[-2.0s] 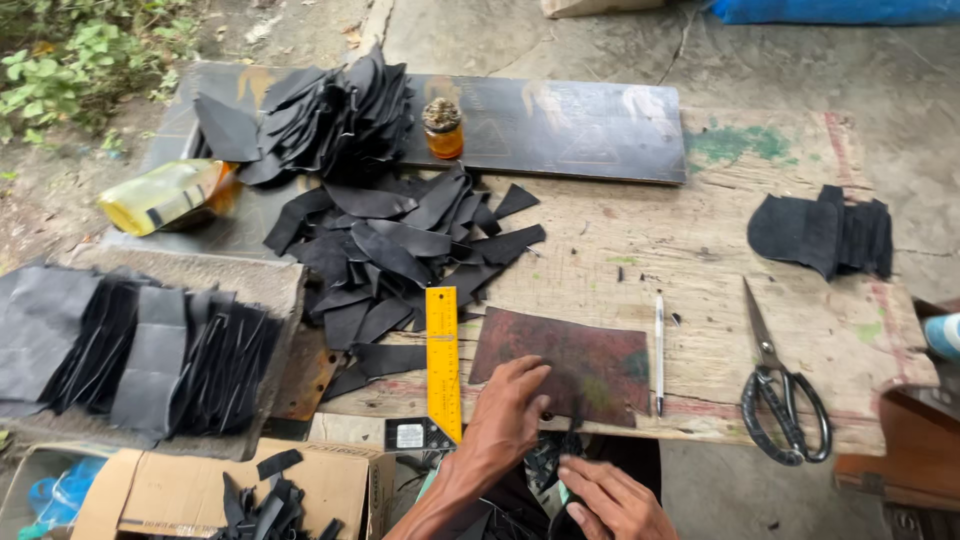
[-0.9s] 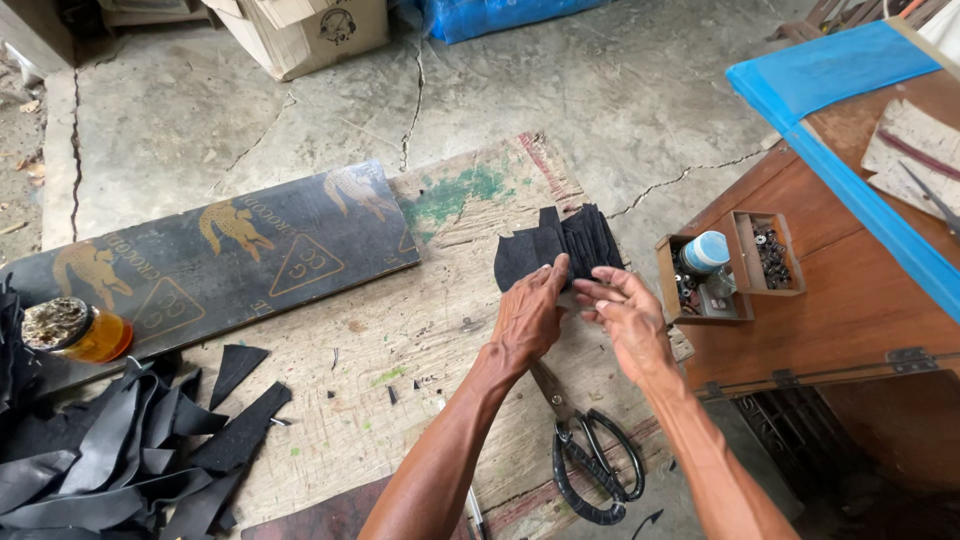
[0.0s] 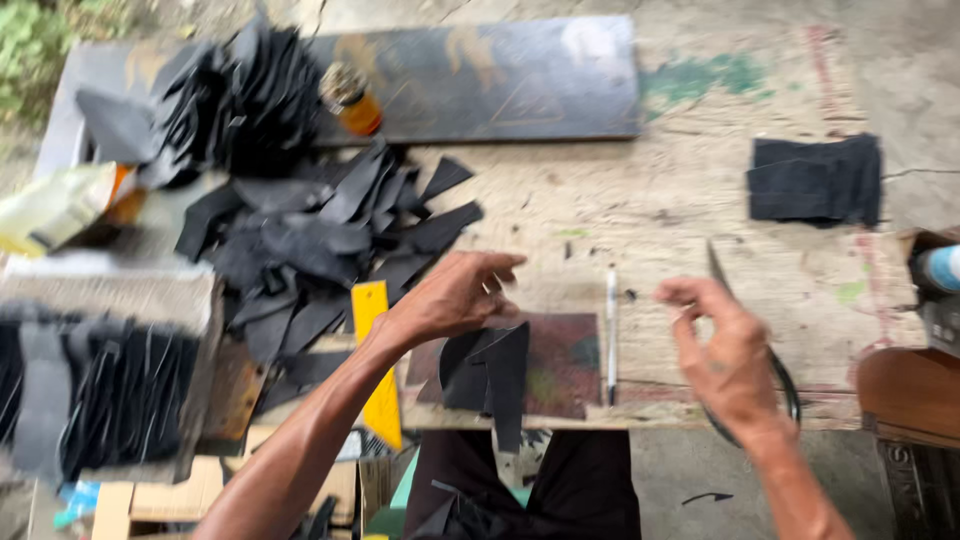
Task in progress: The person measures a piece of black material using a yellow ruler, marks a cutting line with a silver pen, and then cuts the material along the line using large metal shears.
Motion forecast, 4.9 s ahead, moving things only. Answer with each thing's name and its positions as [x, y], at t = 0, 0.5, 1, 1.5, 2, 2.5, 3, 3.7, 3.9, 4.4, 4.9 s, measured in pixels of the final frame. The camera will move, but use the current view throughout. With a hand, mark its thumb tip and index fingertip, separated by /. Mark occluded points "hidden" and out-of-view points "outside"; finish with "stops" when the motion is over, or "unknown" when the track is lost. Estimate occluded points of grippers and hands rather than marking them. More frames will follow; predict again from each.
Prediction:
wide rounded black leather piece: [471, 368] [446, 406] [432, 408] [423, 447] [417, 451] [423, 455] [430, 453] [431, 451] [434, 451] [466, 465] [473, 420]
narrow tapered black leather piece with tab: [509, 381] [470, 434] [574, 424] [517, 428] [514, 435] [526, 427] [529, 425] [538, 419] [542, 421] [540, 388] [515, 337]
left hand: [502, 304]/[521, 261] [447, 391]/[424, 377] [439, 424]/[441, 395] [441, 484]/[439, 415] [455, 490]/[436, 424] [464, 497]/[440, 426] [469, 497]/[449, 432] [451, 480]/[446, 428] [456, 482]/[450, 430] [439, 482]/[452, 432] [434, 463]/[421, 405]
right hand: [678, 314]/[666, 293] [508, 402]/[495, 377] [589, 457]/[601, 433] [539, 467]/[540, 436] [530, 479]/[533, 442] [540, 477]/[542, 440] [555, 468]/[539, 444] [541, 473]/[545, 438] [531, 480]/[545, 440] [536, 468]/[548, 399] [557, 382]/[562, 350]

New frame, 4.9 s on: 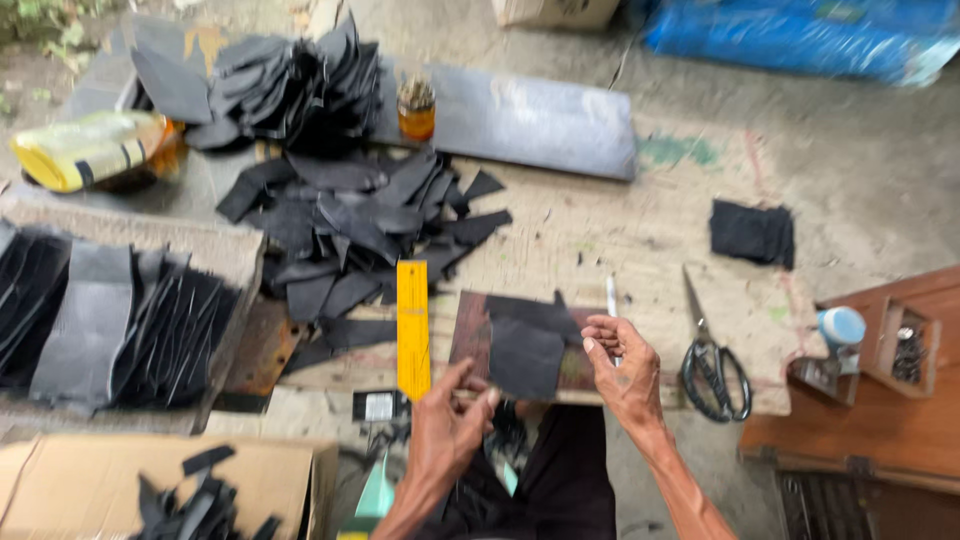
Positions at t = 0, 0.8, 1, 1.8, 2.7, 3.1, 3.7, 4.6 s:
wide rounded black leather piece: [525, 359] [535, 347] [532, 349] [527, 345] [486, 338] [492, 329] [499, 335] [491, 338]
narrow tapered black leather piece with tab: [537, 315] [537, 315] [537, 315] [537, 315] [524, 348] [542, 344] [558, 351] [561, 346]
left hand: [493, 392]/[473, 352] [499, 359]/[488, 342] [495, 362]/[487, 347] [494, 362]/[473, 315] [469, 370]/[461, 338] [496, 367]/[495, 347] [534, 365]/[522, 334] [533, 378]/[511, 333]
right hand: [588, 336]/[592, 311] [575, 377]/[573, 348] [571, 381]/[570, 355] [594, 376]/[589, 357] [541, 365]/[554, 347] [546, 379]/[546, 335] [556, 378]/[559, 336] [542, 382]/[560, 333]

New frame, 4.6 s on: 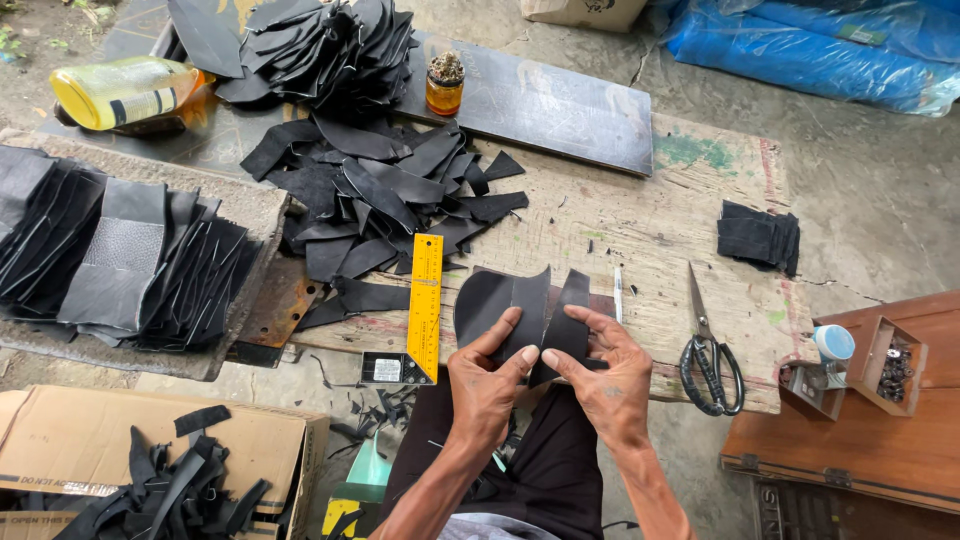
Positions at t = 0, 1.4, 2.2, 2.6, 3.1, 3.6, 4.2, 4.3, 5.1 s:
wide rounded black leather piece: [501, 310] [509, 309] [511, 312] [514, 314] [514, 317] [537, 335] [511, 391] stops
narrow tapered black leather piece with tab: [564, 327] [583, 323] [583, 325] [582, 326] [580, 328] [596, 339] [580, 379] [578, 384] [570, 387]
left hand: [538, 352]/[519, 309] [546, 357]/[530, 313] [545, 356]/[533, 316] [544, 350]/[534, 320] [545, 349]/[535, 319] [534, 414]/[500, 334] [534, 401]/[563, 348] [533, 401]/[565, 350] [538, 394]/[550, 364]
right hand: [547, 356]/[567, 311] [563, 359]/[591, 308] [564, 357]/[586, 311] [573, 349]/[583, 317] [567, 349]/[578, 322] [581, 352]/[602, 320] [568, 397]/[575, 349] [570, 394]/[573, 351] [566, 393]/[568, 356]

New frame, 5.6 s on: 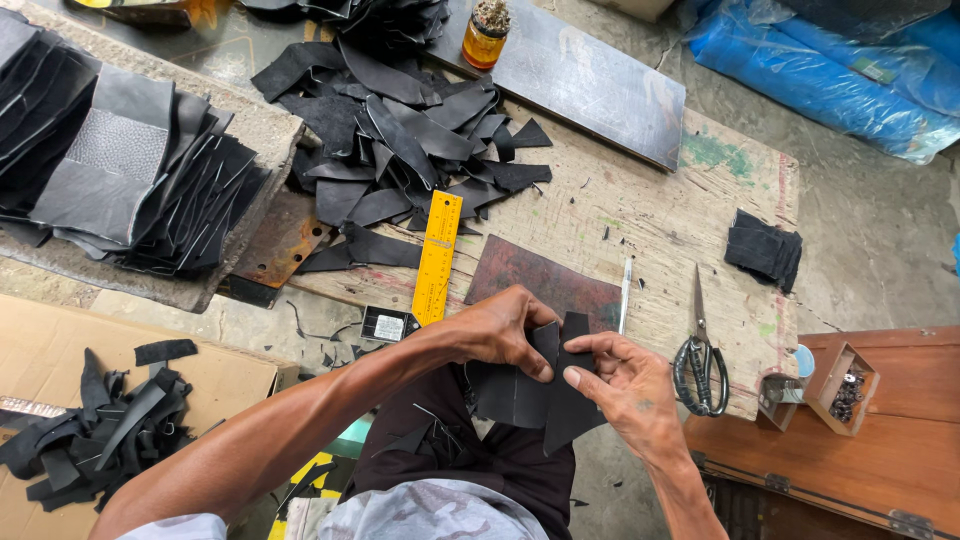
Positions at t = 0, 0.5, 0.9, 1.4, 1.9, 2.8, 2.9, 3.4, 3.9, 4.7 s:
narrow tapered black leather piece with tab: [570, 384] [561, 386] [559, 387] [557, 402] [562, 404] [559, 397] [560, 395] [561, 393] [555, 395] [564, 397]
left hand: [541, 378]/[553, 357] [538, 369]/[556, 329] [539, 364]/[556, 327] [538, 367]/[547, 331] [547, 353]/[556, 328] [550, 340]/[551, 321] [549, 339]/[549, 321] [550, 342]/[544, 327] [548, 349]/[550, 334] [550, 354]/[552, 332]
right hand: [565, 372]/[568, 344] [561, 374]/[568, 343] [564, 368]/[569, 338] [557, 369]/[566, 344] [569, 363]/[577, 330] [569, 354]/[572, 332] [570, 351]/[572, 332] [568, 353]/[573, 335] [562, 358]/[565, 334] [566, 356]/[579, 381]

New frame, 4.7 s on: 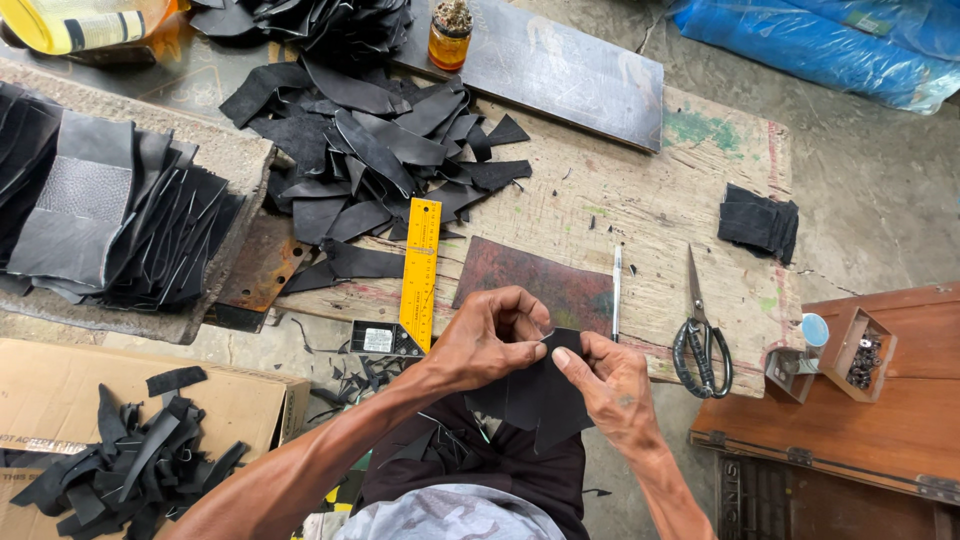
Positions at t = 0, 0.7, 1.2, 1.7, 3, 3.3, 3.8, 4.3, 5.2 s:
wide rounded black leather piece: [509, 384] [503, 390] [529, 373] [546, 317] [529, 312] [533, 308] [536, 311] [537, 308] [542, 303]
narrow tapered black leather piece with tab: [561, 391] [557, 389] [558, 319] [552, 277] [552, 277] [552, 277] [546, 276] [548, 272] [556, 269]
left hand: [541, 351]/[541, 328] [531, 366]/[540, 338] [542, 339]/[534, 325] [516, 276]/[493, 228] [488, 319]/[481, 310] [490, 318]/[483, 308] [494, 318]/[484, 318] [492, 314]/[483, 317] [494, 318]/[471, 299]
right hand: [558, 351]/[574, 375] [546, 377]/[556, 388] [579, 354]/[568, 356] [600, 322]/[609, 298] [599, 331]/[599, 303] [577, 319]/[573, 300] [555, 337]/[557, 306] stops

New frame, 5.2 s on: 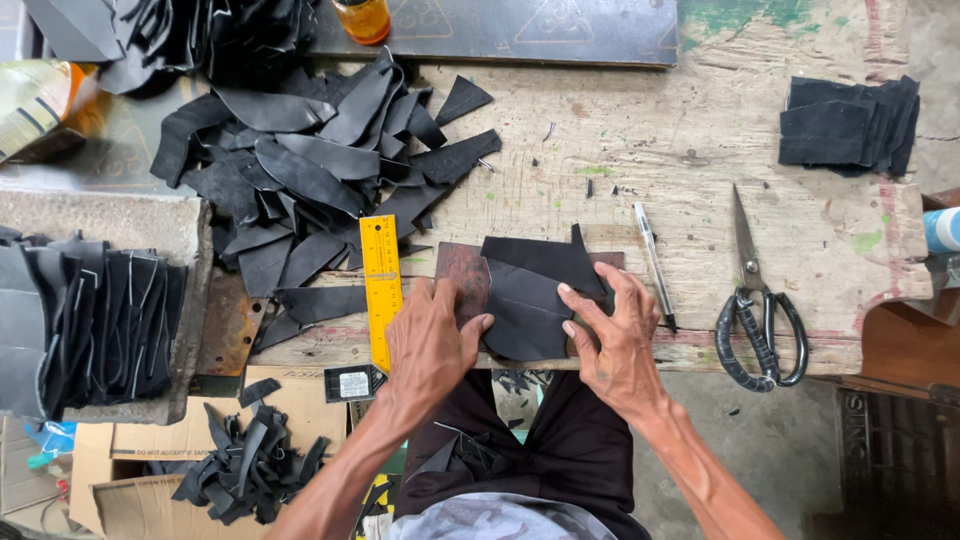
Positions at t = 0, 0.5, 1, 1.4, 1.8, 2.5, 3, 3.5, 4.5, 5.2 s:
wide rounded black leather piece: [526, 310] [526, 310] [526, 310] [526, 310] [532, 280] [532, 284] [527, 284] stops
narrow tapered black leather piece with tab: [542, 260] [542, 260] [542, 260] [542, 260] [547, 232] stops
yellow square ruler with black handle: [382, 294] [382, 294] [382, 294] [382, 294] [382, 294] [382, 294] [382, 294] [383, 312] [466, 283] [478, 290]
reddish-brown rectangular mat: [530, 301] [530, 301] [530, 301] [530, 301] [537, 274] stops
left hand: [486, 321]/[456, 303] [490, 321]/[469, 288] [486, 312]/[433, 277] [484, 306]/[442, 250] [497, 302]/[477, 279] [500, 302]/[482, 289] [500, 292]/[481, 293] [410, 327]/[381, 295] [465, 312]/[459, 262] [479, 308]/[468, 258]
right hand: [567, 328]/[560, 294] [565, 328]/[561, 292] [562, 336]/[563, 292] [562, 328]/[564, 284] [566, 310]/[570, 267] [564, 318]/[569, 270] [551, 300]/[557, 267] [518, 325]/[515, 233] [513, 332]/[517, 230] [512, 336]/[512, 230]

